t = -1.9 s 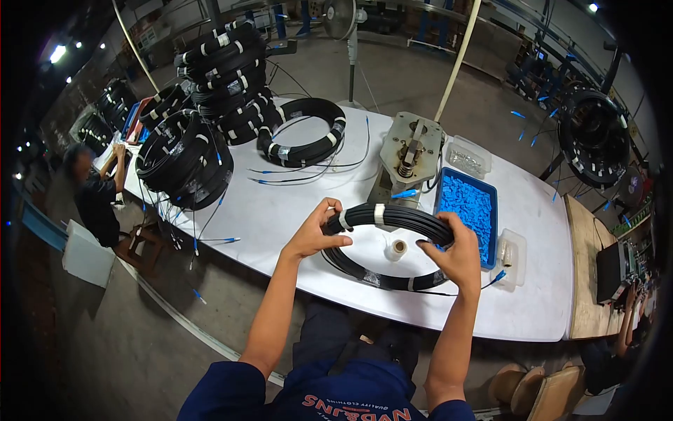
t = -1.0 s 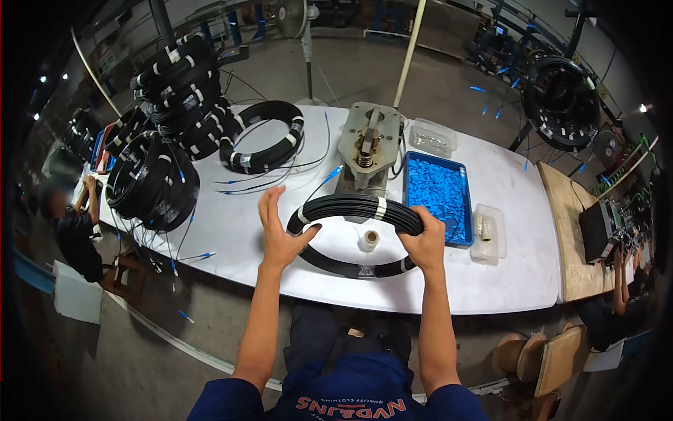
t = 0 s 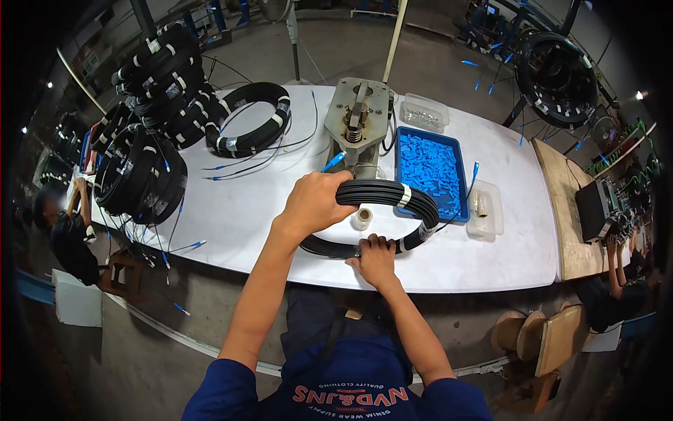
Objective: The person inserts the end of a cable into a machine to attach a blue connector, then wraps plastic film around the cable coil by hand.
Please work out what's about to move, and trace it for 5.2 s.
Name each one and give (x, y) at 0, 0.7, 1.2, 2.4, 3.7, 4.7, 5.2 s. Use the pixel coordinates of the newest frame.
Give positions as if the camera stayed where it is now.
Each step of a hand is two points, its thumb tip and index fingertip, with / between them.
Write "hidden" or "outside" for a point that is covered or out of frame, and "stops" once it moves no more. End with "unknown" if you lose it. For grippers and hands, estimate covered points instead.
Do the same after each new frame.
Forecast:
black cable coil with blue connectors: (368, 219) (365, 228) (356, 212) (379, 208) (373, 208) stops
small roll of plastic film: (362, 219) (360, 222) (368, 221) (393, 203) (373, 206) (377, 172) (379, 155)
left hand: (351, 204)/(345, 189) (388, 210)/(358, 196) (355, 171)/(364, 166) (396, 188)/(398, 184) (394, 172)/(392, 167) (384, 171)/(385, 172) (389, 170)/(378, 145)
right hand: (348, 262)/(364, 246) (354, 224)/(364, 206) (372, 236)/(379, 202) (394, 208)/(400, 195) (380, 199)/(380, 189) (370, 190)/(374, 166) (376, 179)/(390, 146)

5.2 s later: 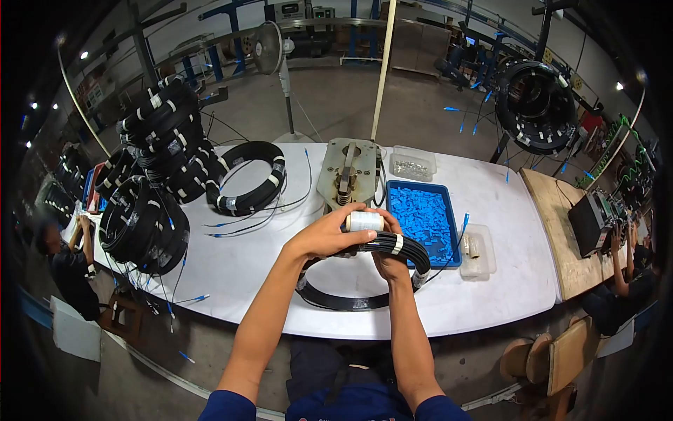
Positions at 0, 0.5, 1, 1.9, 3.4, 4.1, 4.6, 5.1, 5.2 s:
small roll of plastic film: (365, 222) (372, 222) (379, 221) (376, 214) (381, 289) (362, 286) (351, 282) (357, 278) (358, 280)
left hand: (375, 234)/(366, 208) (378, 239)/(374, 215) (388, 253)/(363, 196) (372, 238)/(372, 232) (370, 256)/(381, 239) (362, 260)/(368, 234) (352, 258)/(364, 229) (353, 269)/(371, 237) (359, 270)/(370, 234)
right hand: (365, 240)/(377, 208) (392, 269)/(388, 262) (389, 202)/(390, 222) (391, 186)/(383, 197) (393, 271)/(371, 261) (370, 274)/(355, 270) (358, 266)/(344, 273) (354, 268)/(351, 265) (355, 271)/(351, 268)

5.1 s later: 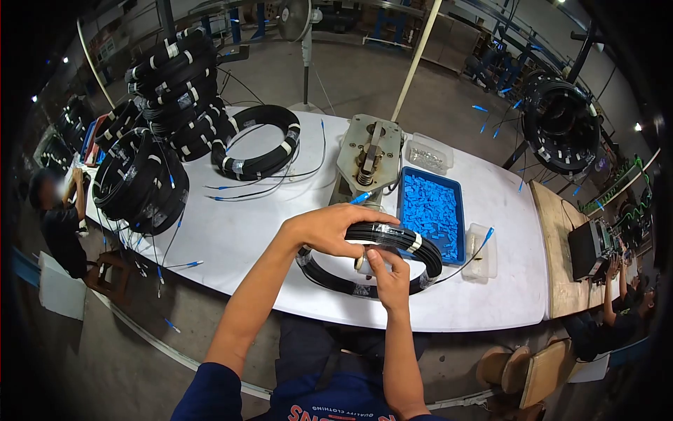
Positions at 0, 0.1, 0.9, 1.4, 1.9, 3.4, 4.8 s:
black cable coil with blue connectors: (369, 261) (371, 261) (375, 261) (375, 261) (379, 265) (381, 273) (374, 259)
small roll of plastic film: (370, 264) (370, 266) hidden hidden hidden (412, 221) (404, 255)
left hand: (373, 255)/(396, 224) (380, 258)/(395, 220) (394, 257)/(375, 236) (392, 252)/(383, 224) (402, 268)/(396, 233) (407, 219)/(395, 205) (397, 234)/(384, 217)
right hand: (369, 254)/(366, 249) (369, 256)/(364, 252) (361, 265)/(365, 249) (361, 265)/(375, 238) (374, 245)/(379, 231) (404, 235)/(402, 215) (392, 272)/(414, 239)

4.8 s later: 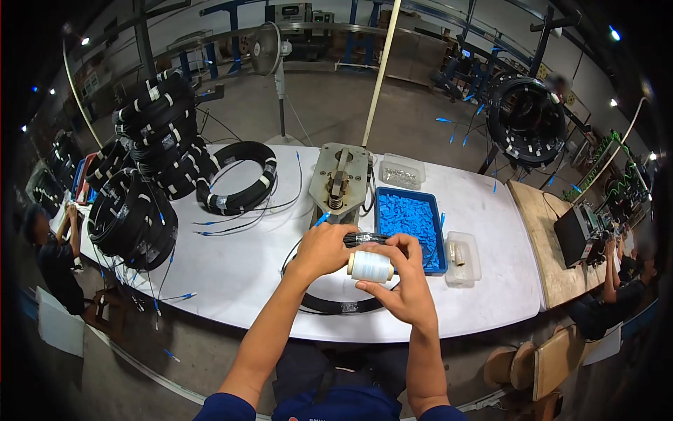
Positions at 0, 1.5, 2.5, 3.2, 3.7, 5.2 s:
small roll of plastic film: (370, 266) (356, 282) hidden (354, 274) hidden hidden
left hand: (367, 249)/(355, 236) (371, 267)/(377, 229) (375, 262)/(371, 242) (360, 251)/(358, 236) (372, 260)/(372, 244) (354, 256)/(355, 241)
right hand: (361, 283)/(377, 250) (358, 266)/(352, 266) (362, 267)/(358, 257) (352, 258)/(346, 256) (358, 253)/(359, 245) (356, 253)/(354, 244)

